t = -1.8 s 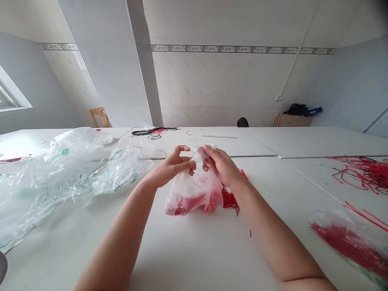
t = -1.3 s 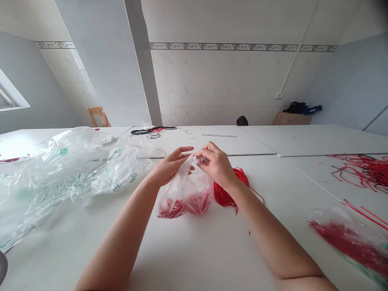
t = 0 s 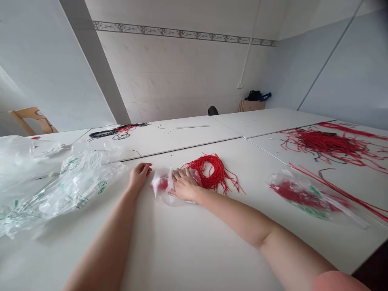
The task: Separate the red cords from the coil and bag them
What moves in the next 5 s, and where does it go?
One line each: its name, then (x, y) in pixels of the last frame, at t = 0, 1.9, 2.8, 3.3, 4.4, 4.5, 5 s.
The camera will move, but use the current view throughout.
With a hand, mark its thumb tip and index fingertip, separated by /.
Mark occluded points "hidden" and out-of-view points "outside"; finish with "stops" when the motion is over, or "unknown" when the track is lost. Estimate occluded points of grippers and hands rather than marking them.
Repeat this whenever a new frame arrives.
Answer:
clear plastic bag of red cords: (173, 186) (329, 218) (294, 196) stops
coil of red cords: (209, 172) (209, 172) (209, 172) (209, 175) (207, 187) stops
left hand: (150, 164)/(151, 166) (149, 173)/(149, 176) (150, 176)/(150, 177) (150, 176)/(152, 178) (152, 179)/(155, 180) stops
right hand: (167, 192)/(169, 177) (301, 181)/(306, 154) (213, 172)/(212, 174) (210, 179)/(211, 180) (222, 158)/(221, 162) (222, 162)/(224, 167) (221, 164)/(223, 166)

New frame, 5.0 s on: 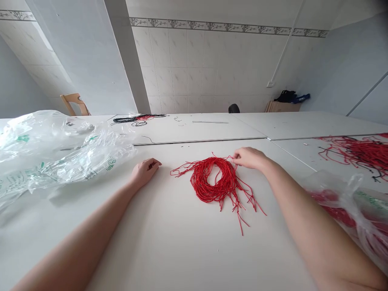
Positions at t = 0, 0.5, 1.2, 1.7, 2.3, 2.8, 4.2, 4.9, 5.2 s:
small bunch of red cords: (232, 160) (248, 127) (230, 128) (204, 149) (174, 168) (178, 168) (178, 167) (160, 165) (153, 171)
left hand: (158, 164)/(160, 166) (158, 164)/(160, 167) (190, 166)/(195, 169) (183, 157)/(193, 159) (182, 150)/(181, 161) (178, 150)/(184, 153) (182, 152)/(185, 154) (153, 133)/(153, 135) (153, 138)/(154, 139)
right hand: (234, 161)/(237, 163) (251, 113)/(253, 122) (239, 116)/(238, 126) (211, 146)/(216, 147) (178, 167)/(183, 173) (180, 164)/(188, 172) (185, 159)/(189, 166) (207, 145)/(206, 149) (232, 155)/(230, 157)

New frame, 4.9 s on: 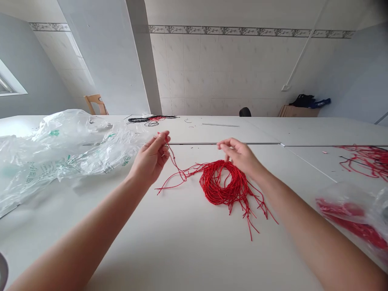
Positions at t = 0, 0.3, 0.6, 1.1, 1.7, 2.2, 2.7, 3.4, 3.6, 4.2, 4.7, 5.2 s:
small bunch of red cords: (173, 163) (166, 169) (167, 171) (165, 168) (169, 172) (169, 175) (198, 185) (139, 169) (141, 171) (149, 172) stops
red braided cord: hidden hidden (242, 168) (241, 154) (257, 137) (238, 135) (227, 143) hidden hidden hidden hidden hidden
left hand: (169, 132)/(168, 134) (167, 137)/(168, 138) (169, 142)/(169, 141) (164, 139)/(165, 143) (174, 146)/(178, 146) (207, 169)/(212, 171) (203, 165)/(208, 164) (128, 125)/(128, 114) (130, 125)/(130, 113) (129, 126)/(131, 119) (136, 126)/(135, 119) (137, 127)/(136, 120)
right hand: (219, 147)/(218, 151) (243, 158)/(241, 160) (243, 166)/(241, 168) (242, 140)/(245, 144) (262, 118)/(267, 123) (247, 121)/(242, 130) (235, 130)/(238, 135) (223, 172)/(225, 176) (213, 193)/(221, 189) (230, 183)/(233, 185) (227, 187)/(227, 187) (225, 186)/(226, 186)

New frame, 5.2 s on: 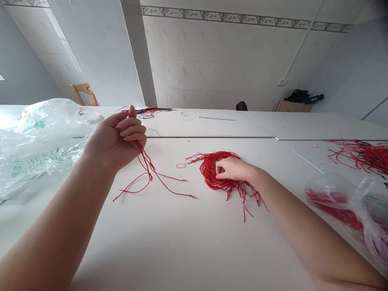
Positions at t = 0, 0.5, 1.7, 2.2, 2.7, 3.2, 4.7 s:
small bunch of red cords: (147, 164) (144, 163) (159, 177) (164, 182) (176, 163) (171, 164) (174, 170)
red braided cord: hidden (228, 161) (182, 118) (180, 148) (185, 147) (183, 150) (190, 152)
left hand: (131, 117)/(129, 109) (127, 114)/(123, 104) (163, 134)/(164, 125) (172, 141)/(179, 136) (180, 127)/(192, 125) (177, 130)/(196, 133) (183, 134)/(188, 136)
right hand: (221, 178)/(222, 178) (224, 164)/(227, 165) (190, 93)/(192, 99) (180, 133)/(179, 134) (181, 130)/(184, 139) (177, 138)/(181, 143) (188, 131)/(192, 134)

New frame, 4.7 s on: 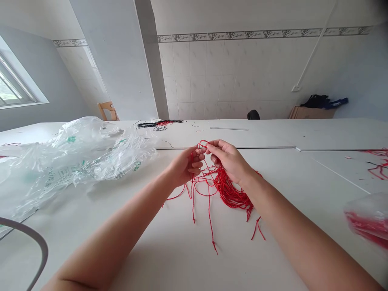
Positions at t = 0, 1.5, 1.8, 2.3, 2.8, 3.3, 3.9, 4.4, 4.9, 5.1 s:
small bunch of red cords: (190, 184) (180, 170) (169, 175) (174, 176) (174, 176) (175, 176) (184, 185) (192, 185) stops
red braided cord: hidden hidden hidden hidden (263, 153) (272, 142) (216, 151) (201, 163) (199, 166) (199, 167)
left hand: (198, 147)/(204, 149) (164, 121)/(168, 116) (162, 124)/(163, 108) (168, 123)/(167, 116) (167, 125)/(168, 118) (171, 129)/(172, 121) (189, 136)/(197, 139) (202, 142)/(207, 148) (199, 140)/(210, 135) (199, 140)/(209, 135)
right hand: (205, 144)/(208, 147) (230, 171)/(230, 170) (241, 190)/(241, 187) (234, 191)/(236, 190) (261, 143)/(262, 147) (274, 121)/(278, 126) (219, 140)/(222, 147) (205, 149)/(205, 145) (197, 156)/(198, 158) (198, 156)/(199, 161)

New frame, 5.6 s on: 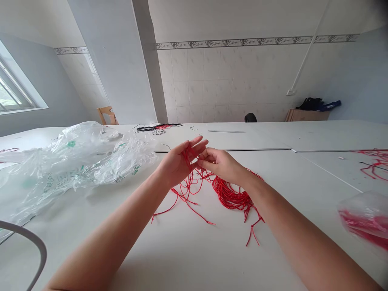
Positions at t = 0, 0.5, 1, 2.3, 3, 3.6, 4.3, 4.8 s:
small bunch of red cords: (187, 184) (157, 170) (162, 173) (163, 175) (167, 178) (189, 193) (193, 196) (188, 193)
red braided cord: hidden hidden hidden (244, 148) (271, 134) (274, 133) (304, 128) hidden
left hand: (191, 142)/(200, 138) (136, 112)/(143, 102) (147, 118)/(152, 107) (154, 121)/(157, 114) (163, 125)/(166, 120) (228, 173)/(231, 183) (239, 185)/(233, 195) (220, 172)/(216, 173)
right hand: (196, 163)/(200, 166) (237, 174)/(238, 175) (236, 193)/(236, 190) (244, 136)/(248, 139) (270, 120)/(278, 128) (284, 113)/(285, 133) (341, 83)/(310, 115) unknown

